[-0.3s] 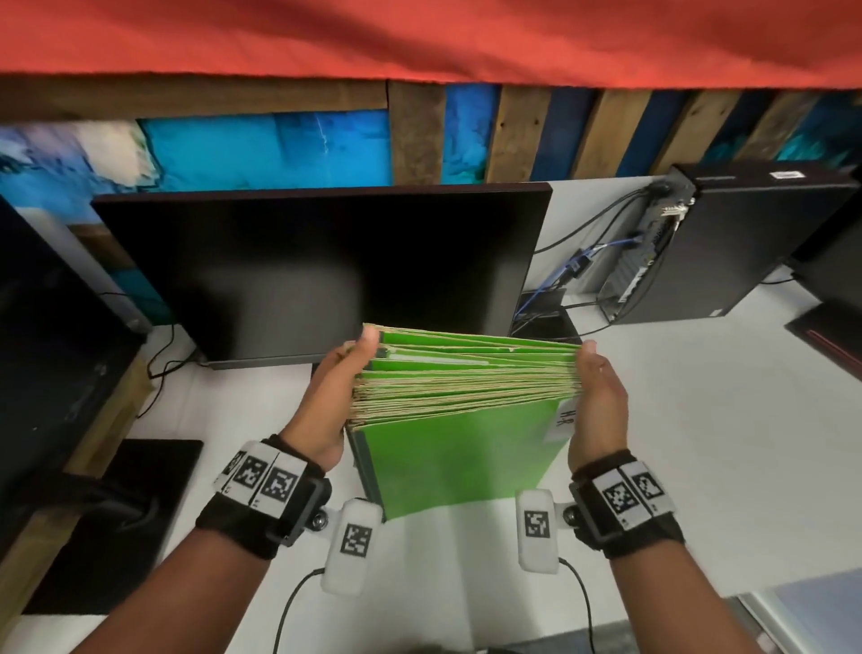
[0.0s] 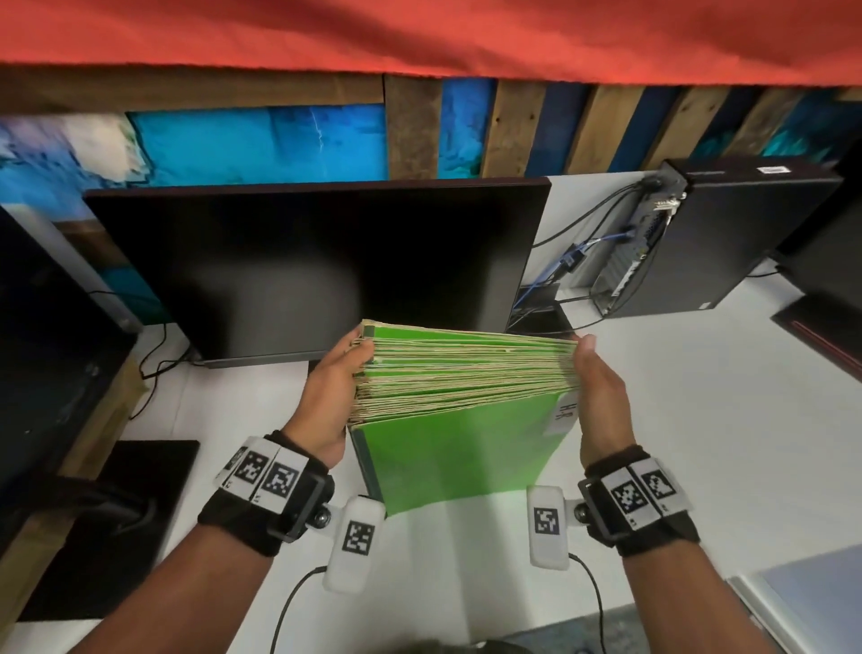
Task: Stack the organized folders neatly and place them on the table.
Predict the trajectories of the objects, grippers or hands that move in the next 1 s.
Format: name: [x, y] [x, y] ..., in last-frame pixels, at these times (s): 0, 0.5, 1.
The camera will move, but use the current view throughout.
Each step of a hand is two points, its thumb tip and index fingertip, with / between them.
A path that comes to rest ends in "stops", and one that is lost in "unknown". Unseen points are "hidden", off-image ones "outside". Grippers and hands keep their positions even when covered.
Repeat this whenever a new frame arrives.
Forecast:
stack of green folders: [465, 413] [456, 435] [460, 422]
left hand: [372, 346]/[378, 326] [366, 387]/[351, 338] [400, 438]/[379, 405]
right hand: [582, 337]/[549, 342] [608, 369]/[571, 344] [517, 426]/[535, 400]

